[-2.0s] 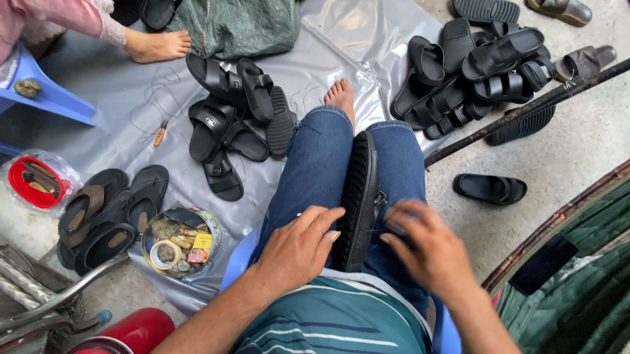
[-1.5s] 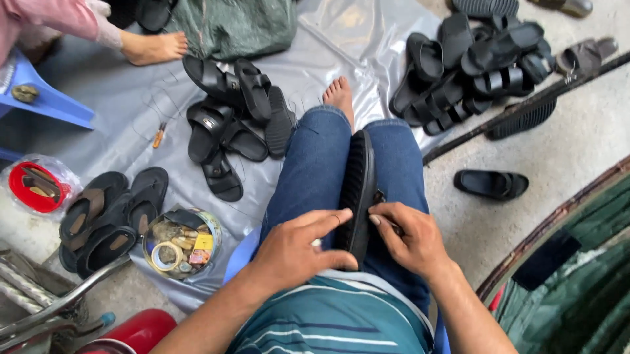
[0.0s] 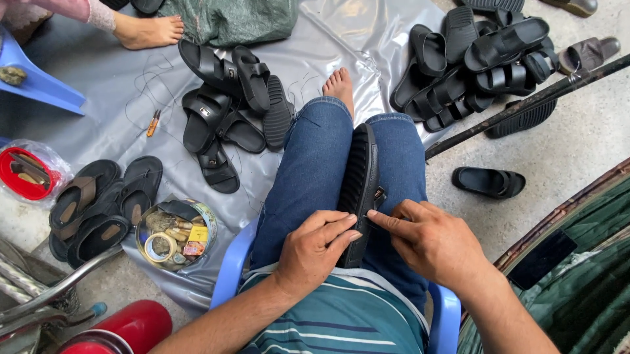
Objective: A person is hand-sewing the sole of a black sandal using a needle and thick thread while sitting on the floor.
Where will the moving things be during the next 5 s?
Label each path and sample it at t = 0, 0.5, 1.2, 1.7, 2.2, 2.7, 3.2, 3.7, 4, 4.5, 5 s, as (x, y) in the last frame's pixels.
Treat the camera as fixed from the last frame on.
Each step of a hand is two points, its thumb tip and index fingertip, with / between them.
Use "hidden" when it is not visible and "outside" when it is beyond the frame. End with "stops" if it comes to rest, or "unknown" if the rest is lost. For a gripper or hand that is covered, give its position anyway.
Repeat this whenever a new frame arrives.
metal sewing awl needle: (367, 214) (366, 215) (365, 217) (372, 217) (378, 217) (382, 212) (386, 208) (388, 212) (364, 213) stops
left hand: (353, 237)/(353, 219) (361, 235)/(365, 219) (336, 218)/(342, 203) (364, 234)/(371, 204) (351, 220)/(355, 217) (338, 243)/(343, 238) (332, 296)/(348, 300) (321, 234)/(337, 210) (282, 185)/(282, 169) (349, 235)/(347, 217) (351, 233)/(355, 218)
right hand: (401, 239)/(373, 215) (380, 227)/(376, 219) (384, 238)/(371, 219) (431, 248)/(401, 215) (377, 231)/(371, 239) (527, 181)/(523, 183) (380, 213)/(379, 205) (382, 230)/(379, 225) (396, 237)/(368, 212) (398, 237)/(368, 213) (391, 232)/(370, 210)

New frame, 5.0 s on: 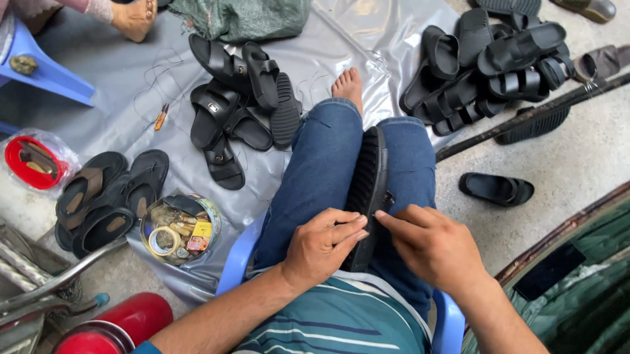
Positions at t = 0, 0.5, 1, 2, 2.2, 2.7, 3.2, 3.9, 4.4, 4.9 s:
metal sewing awl needle: (376, 215) (376, 219) (368, 220) (386, 223) (388, 220) (393, 219) (398, 217) (384, 217) (375, 214) (374, 212)
left hand: (360, 236)/(364, 221) (358, 243)/(366, 232) (351, 235)/(361, 234) (370, 225)/(372, 222) (360, 240)/(362, 237) (334, 237)/(351, 210) (350, 282)/(363, 287) (266, 173)/(265, 163) (360, 237)/(358, 214) (358, 235)/(358, 215)
right hand: (400, 237)/(380, 214) (395, 239)/(388, 223) (387, 239)/(376, 222) (387, 233)/(381, 220) (391, 230)/(392, 227) (516, 205)/(518, 192) (390, 223)/(386, 216) (414, 245)/(390, 216) (409, 239)/(380, 214) (407, 238)/(379, 213)

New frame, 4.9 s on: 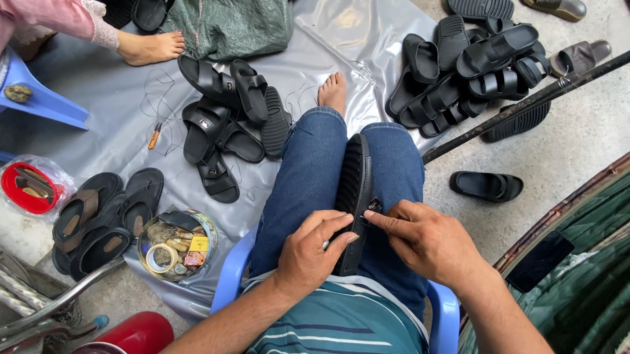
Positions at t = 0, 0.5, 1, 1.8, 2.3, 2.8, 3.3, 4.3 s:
metal sewing awl needle: (364, 215) (367, 219) (363, 215) (387, 228) (402, 236) (391, 231) (381, 226) (374, 214)
left hand: (349, 238)/(348, 218) (355, 242)/(356, 224) (316, 235)/(322, 231) (336, 227)/(362, 209) (351, 221)/(356, 217) (337, 248)/(342, 245) (319, 237)/(329, 226) (246, 182)/(249, 197)
right hand: (397, 239)/(368, 215) (393, 238)/(371, 218) (385, 229)/(377, 212) (447, 245)/(414, 207) (386, 238)/(380, 245) (430, 239)/(429, 242) (380, 232)/(381, 224) (401, 239)/(378, 214)

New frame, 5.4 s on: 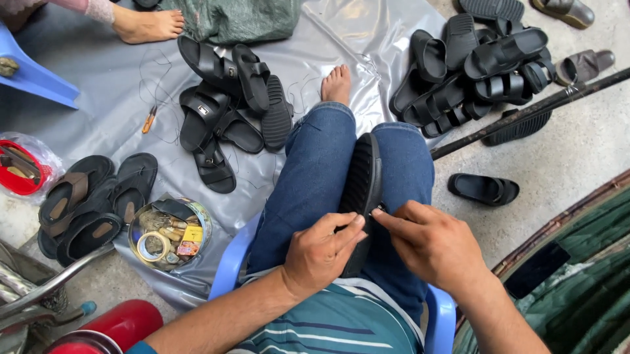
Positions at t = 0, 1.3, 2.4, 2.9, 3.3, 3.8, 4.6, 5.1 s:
metal sewing awl needle: (372, 213) hidden hidden (392, 205) (389, 201) (386, 205) (366, 210) (369, 208)
left hand: (359, 236)/(362, 219) (346, 219)/(378, 204) (338, 238)/(344, 234) (326, 228)/(335, 229) (357, 256)/(347, 194) (250, 168)/(248, 179) (349, 230)/(349, 217) (357, 232)/(360, 217)
right hand: (399, 235)/(377, 212) (447, 253)/(411, 214) (485, 204)/(496, 228) (386, 211)/(384, 203) (381, 204)/(379, 197) (411, 229)/(390, 206) (401, 235)/(370, 211) (391, 225)/(374, 210)

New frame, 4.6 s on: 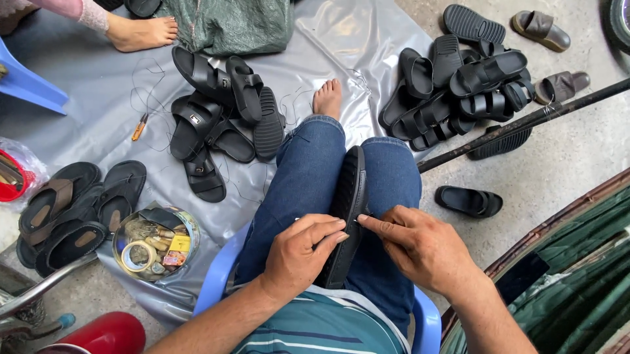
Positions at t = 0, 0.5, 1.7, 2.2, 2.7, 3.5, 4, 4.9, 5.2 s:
metal sewing awl needle: (357, 220) (361, 218) (353, 221) (354, 220) (357, 221) (361, 224) (367, 220) (377, 214) (373, 215)
left hand: (341, 239)/(342, 226) (349, 242)/(353, 227) (345, 248)/(351, 232) (340, 242)/(350, 239) (333, 232)/(357, 209) (335, 246)/(338, 240) (316, 229)/(327, 195) (321, 228)/(339, 206) (241, 178)/(239, 168)
right hand: (392, 245)/(362, 220) (383, 235)/(366, 220) (373, 234)/(369, 223) (376, 239)/(365, 221) (428, 243)/(398, 214) (360, 234)/(363, 227) (380, 232)/(381, 200) (372, 218)/(370, 213) (400, 241)/(379, 216)

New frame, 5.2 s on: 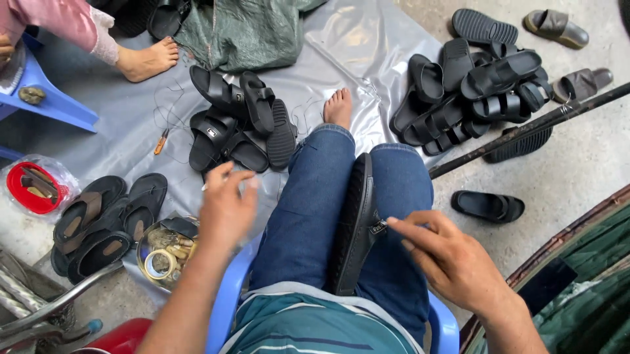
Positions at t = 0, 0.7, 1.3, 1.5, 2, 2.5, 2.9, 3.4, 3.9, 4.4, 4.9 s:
black sandal with ridged sole: (354, 223) (356, 224) (358, 222) (359, 218) (356, 219) (347, 223) (352, 209) (357, 210) (365, 206) (356, 218) (349, 211)
metal sewing awl needle: (383, 223) (366, 223) (371, 224) (365, 219) (364, 220) hidden hidden hidden hidden (379, 224) hidden
left hand: (253, 187)/(251, 177) (353, 243)/(351, 226) (358, 244)/(359, 230) (361, 242)/(363, 226) (348, 246)/(356, 241) (336, 224)/(357, 213) (367, 226)/(368, 213) (369, 228)/(374, 223) (373, 249)/(380, 238) (358, 235)/(364, 231) (342, 245)/(349, 239)
right hand: (411, 250)/(389, 225) (406, 247)/(370, 223) (398, 243)/(375, 223) (390, 233)/(377, 219) (390, 242)/(376, 224) (430, 248)/(395, 215) (417, 246)/(390, 221) (391, 226)/(391, 224) (385, 237)/(390, 242) (393, 224)/(396, 236) (440, 213)/(436, 198)

